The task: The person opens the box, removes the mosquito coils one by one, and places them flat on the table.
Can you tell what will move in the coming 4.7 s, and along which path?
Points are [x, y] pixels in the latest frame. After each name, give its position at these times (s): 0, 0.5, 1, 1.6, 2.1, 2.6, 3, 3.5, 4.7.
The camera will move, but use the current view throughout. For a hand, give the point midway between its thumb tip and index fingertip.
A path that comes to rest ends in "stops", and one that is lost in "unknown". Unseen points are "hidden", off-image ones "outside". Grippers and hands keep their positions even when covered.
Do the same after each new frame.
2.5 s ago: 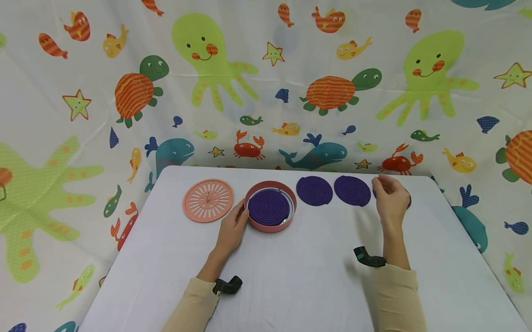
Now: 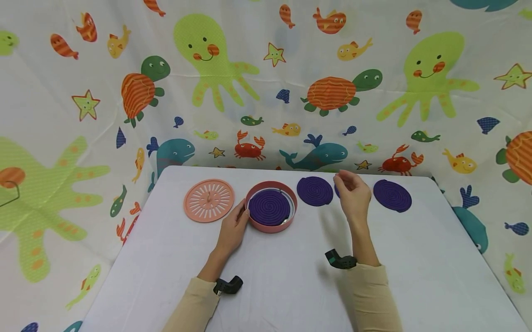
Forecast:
right hand: [334, 173] [322, 174] [309, 179] [297, 183] [290, 187] [284, 189] [281, 191] [277, 193] [269, 199]

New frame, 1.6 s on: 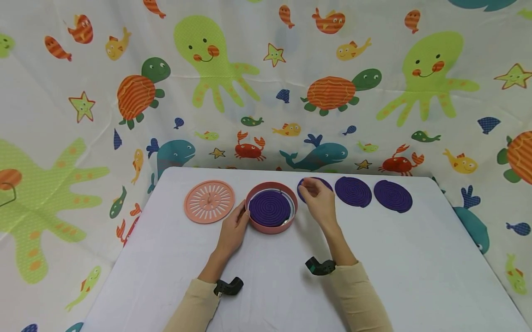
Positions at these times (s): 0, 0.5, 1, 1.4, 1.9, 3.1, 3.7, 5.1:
right hand: [297, 184] [290, 188] [285, 190] [281, 191] [277, 193] [269, 199] [269, 199] [274, 196]

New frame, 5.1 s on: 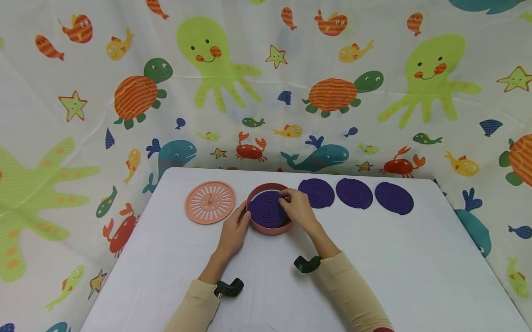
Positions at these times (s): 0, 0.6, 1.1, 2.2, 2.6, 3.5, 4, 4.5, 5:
purple spiral mosquito coil: [269, 209] [268, 209] [269, 209] [271, 205] [276, 201] [286, 198] [293, 198] [301, 197] [311, 198]
right hand: [275, 197] [274, 200] [274, 200] [278, 196] [284, 192] [295, 190] [303, 190] [311, 190] [321, 191]

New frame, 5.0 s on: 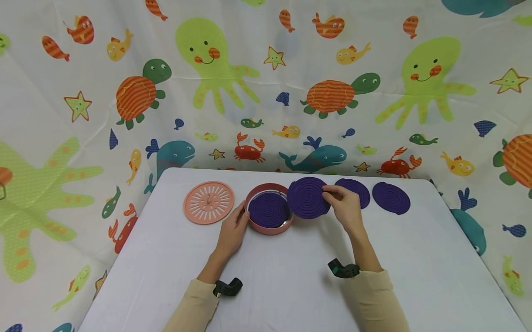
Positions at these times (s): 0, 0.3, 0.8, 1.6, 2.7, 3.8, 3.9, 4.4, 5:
purple spiral mosquito coil: [309, 198] [315, 199] [321, 203] [322, 210] [319, 221] [320, 225] stops
right hand: [319, 191] [326, 193] [332, 196] [333, 203] [328, 212] [328, 219] [329, 218] [331, 216] [333, 216]

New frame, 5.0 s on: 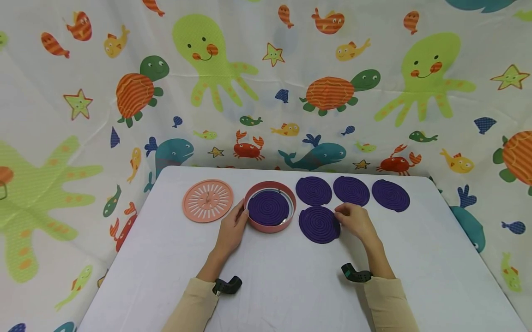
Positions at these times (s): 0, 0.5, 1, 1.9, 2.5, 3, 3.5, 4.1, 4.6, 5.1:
right hand: [333, 214] [332, 207] [332, 202] [323, 195] [315, 192] [311, 191] [305, 192] [299, 190] [295, 190] [292, 192]

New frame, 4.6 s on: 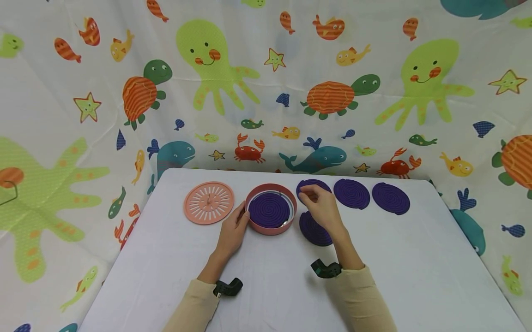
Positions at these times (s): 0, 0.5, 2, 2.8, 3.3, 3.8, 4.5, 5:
right hand: [296, 193] [293, 194] [279, 197] [278, 199] [275, 200] stops

